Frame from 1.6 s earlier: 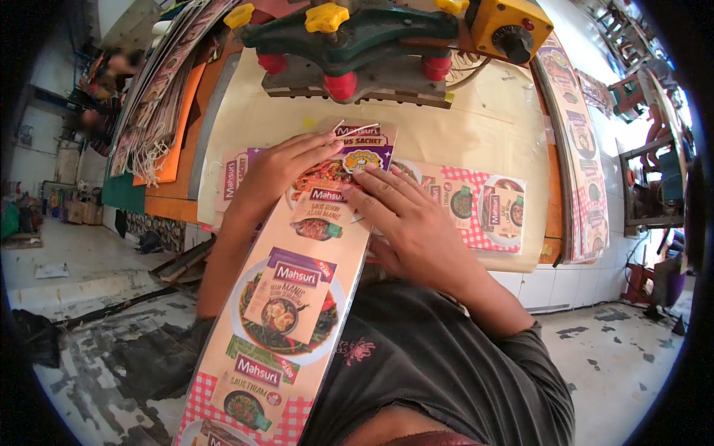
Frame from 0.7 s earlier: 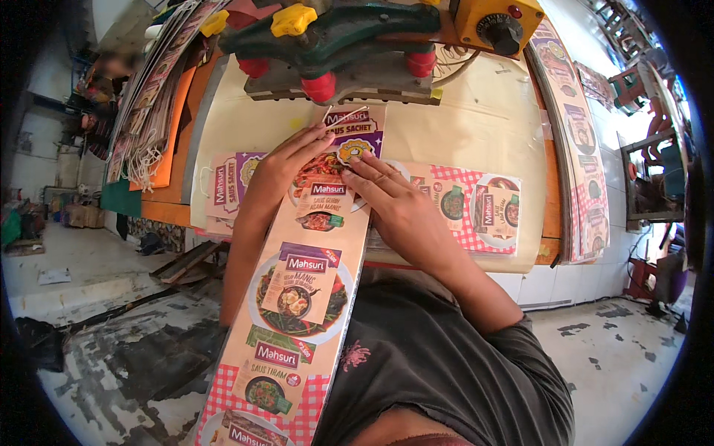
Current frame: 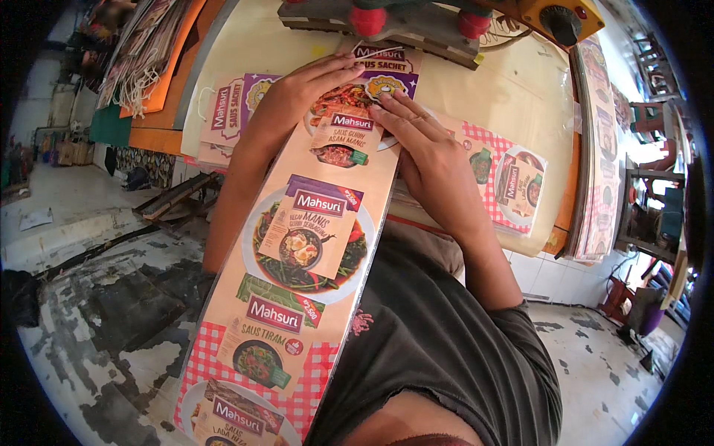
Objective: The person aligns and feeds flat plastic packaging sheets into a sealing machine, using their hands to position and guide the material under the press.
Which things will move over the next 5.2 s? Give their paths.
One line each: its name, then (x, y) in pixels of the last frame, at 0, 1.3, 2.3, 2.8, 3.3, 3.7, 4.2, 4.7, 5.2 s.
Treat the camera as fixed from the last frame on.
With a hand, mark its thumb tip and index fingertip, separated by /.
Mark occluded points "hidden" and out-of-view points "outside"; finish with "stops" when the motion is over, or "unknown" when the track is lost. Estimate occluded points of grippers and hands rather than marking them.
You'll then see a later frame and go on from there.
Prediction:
Mahsuri sauce display sheet in plastic sleeve: (317, 212) (314, 206) (313, 207) (311, 206) (300, 205) (297, 189) (285, 176) (250, 156) (182, 182)
left hand: (337, 106)/(362, 67) (338, 105)/(361, 66) (333, 108)/(356, 70) (332, 106)/(354, 69) (324, 99)/(349, 73) (321, 91)/(345, 71) (332, 113)/(337, 65) (280, 134)/(276, 88) (196, 121)/(175, 114)
right hand: (404, 145)/(379, 107) (396, 144)/(381, 110) (396, 144)/(381, 109) (392, 146)/(380, 110) (390, 147)/(376, 113) (381, 147)/(370, 112) (374, 137)/(366, 101) (357, 128)/(350, 88) (359, 175)/(376, 113)

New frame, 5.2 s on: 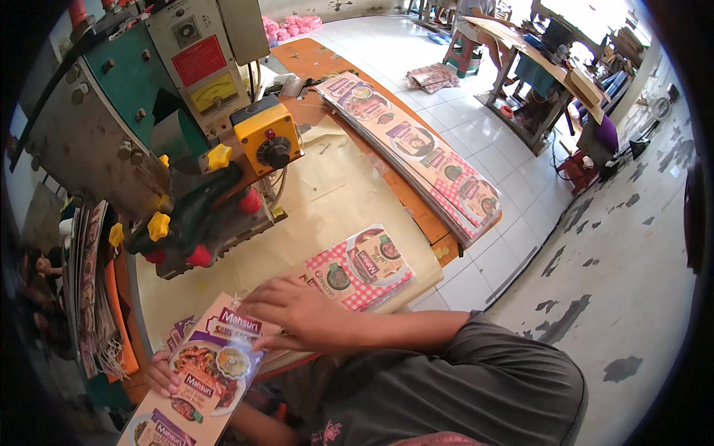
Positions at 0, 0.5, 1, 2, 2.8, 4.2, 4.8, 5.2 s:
Mahsuri sauce display sheet in plastic sleeve: (184, 407) (198, 403) (199, 405) (198, 410) (193, 400) (298, 320) (338, 257) (434, 169)
left hand: (168, 367)/(150, 368) (147, 396)/(163, 405) (145, 398)/(158, 406) (147, 397)/(157, 406) (145, 386)/(153, 398) (178, 362)/(200, 305) (222, 322)/(280, 275) (260, 361)/(299, 306)
right hand: (260, 349)/(242, 311) (286, 349)/(275, 319) (301, 357)/(305, 355) (326, 361)/(318, 351) (362, 352)/(374, 338) (450, 174)/(437, 174) (397, 238)/(384, 222) (460, 134)/(447, 128)

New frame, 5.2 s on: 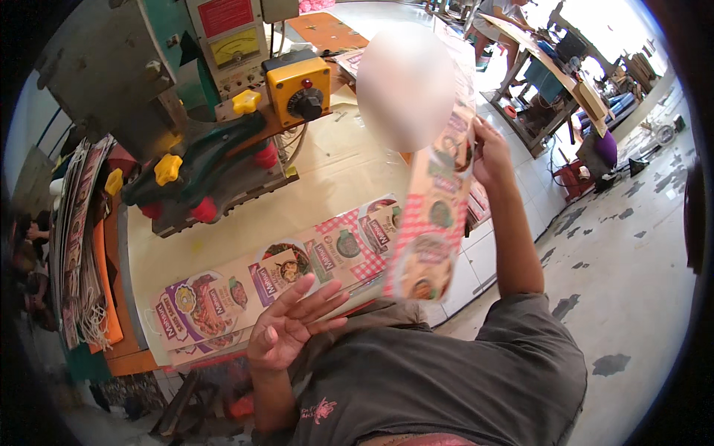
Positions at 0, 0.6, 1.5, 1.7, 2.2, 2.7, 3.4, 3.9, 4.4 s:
Mahsuri sauce display sheet in plastic sleeve: (446, 151) (443, 107) (421, 120) stops
Mahsuri sauce display sheet in plastic sleeve: (274, 277) (274, 277) (274, 277) (274, 277) (222, 314) (212, 324) (177, 350) (163, 359) (165, 377)
left hand: (266, 329)/(308, 272) (271, 353)/(288, 301) (292, 337)/(284, 298) (308, 327)/(299, 296) (323, 321)/(315, 292) (293, 337)/(298, 322) (133, 382)/(124, 341) (144, 387)/(123, 343) (119, 390)/(109, 362)
right hand: (476, 120)/(464, 112) (449, 78)/(444, 74) (399, 168)/(398, 155) (396, 202)/(392, 185) (398, 191)/(398, 181) (415, 177)/(404, 181) (410, 181)/(398, 183) (381, 221)/(361, 218) (353, 302)/(345, 293)

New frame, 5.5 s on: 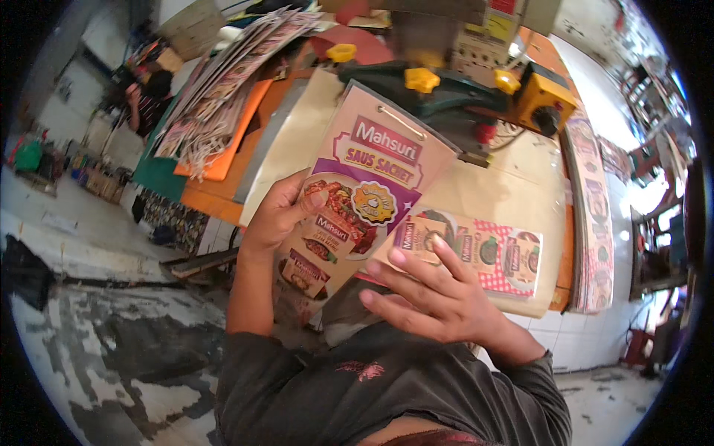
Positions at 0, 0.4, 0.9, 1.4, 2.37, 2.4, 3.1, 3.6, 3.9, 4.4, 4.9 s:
Mahsuri sauce display sheet in plastic sleeve: (329, 240) (363, 259) (371, 257) (432, 210) (312, 288) (305, 290) (323, 288) (305, 309) (296, 337) (303, 325) (330, 294)
left hand: (322, 193)/(338, 173) (377, 214)/(394, 201) (364, 209)/(373, 181) (199, 181)/(208, 156) (225, 265)/(222, 203) (228, 279)/(223, 218) (286, 310)/(283, 305) (339, 197)/(373, 198) (358, 170)/(399, 172) (347, 196)/(372, 182) (357, 205)/(363, 184)
right hand: (402, 306)/(375, 290) (416, 272)/(392, 245) (469, 249)/(462, 226) (552, 247)/(550, 220) (458, 255)/(447, 235) (452, 255)/(437, 234) (422, 235)/(415, 202) (422, 242)/(408, 208) (401, 270)/(388, 236) (413, 255)/(402, 222) (422, 231)/(409, 198)

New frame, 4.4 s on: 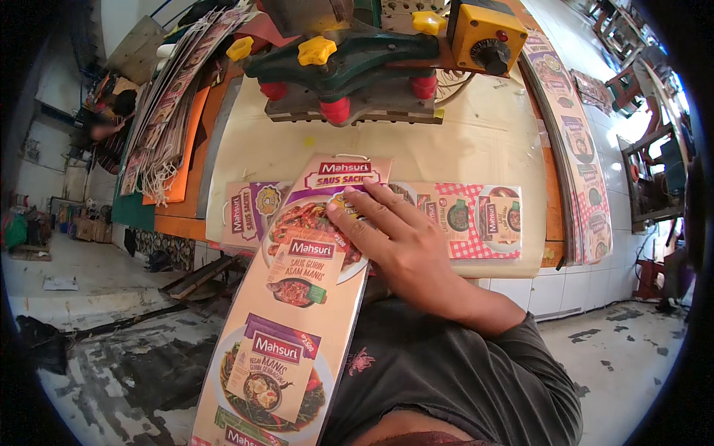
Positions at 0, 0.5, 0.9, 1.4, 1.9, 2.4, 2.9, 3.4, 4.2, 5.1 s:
Mahsuri sauce display sheet in plastic sleeve: (281, 329) (301, 291) (305, 293) (314, 279) (318, 278) (317, 280) (325, 277) stops
left hand: (286, 193)/(310, 170) (300, 198)/(304, 173) (300, 185)/(323, 170) (309, 177)/(340, 174) (315, 170)/(347, 172) (316, 181)/(344, 175) (313, 194)/(319, 166) (315, 190)/(319, 166) (309, 194)/(320, 171) unknown
right hand: (363, 242)/(339, 211) (375, 210)/(350, 179) (376, 211)/(354, 177) (376, 194)/(357, 164) (381, 192)/(360, 163) (368, 196)/(353, 162) (373, 194)/(358, 159) (381, 187)/(358, 161) stops

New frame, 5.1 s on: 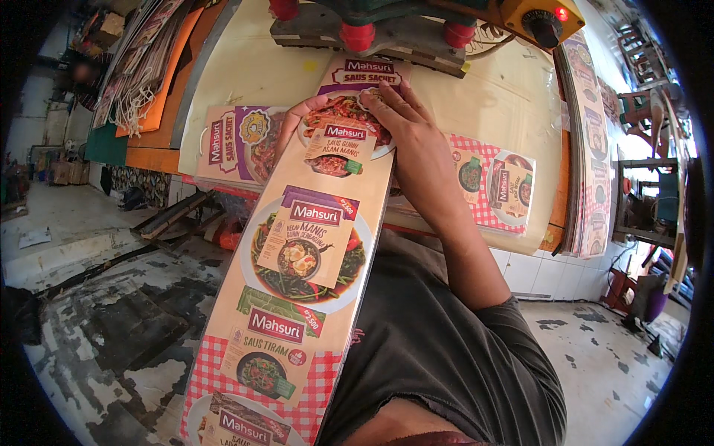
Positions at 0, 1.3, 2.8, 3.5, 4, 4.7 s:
Mahsuri sauce display sheet in plastic sleeve: (312, 220) (307, 219) (221, 150) (216, 151) (230, 153) (284, 130)
right hand: (392, 131)/(370, 95) (386, 131)/(367, 95) (435, 159)/(447, 147) (442, 164)/(447, 158) (579, 143)/(585, 142) (530, 183)/(546, 180)

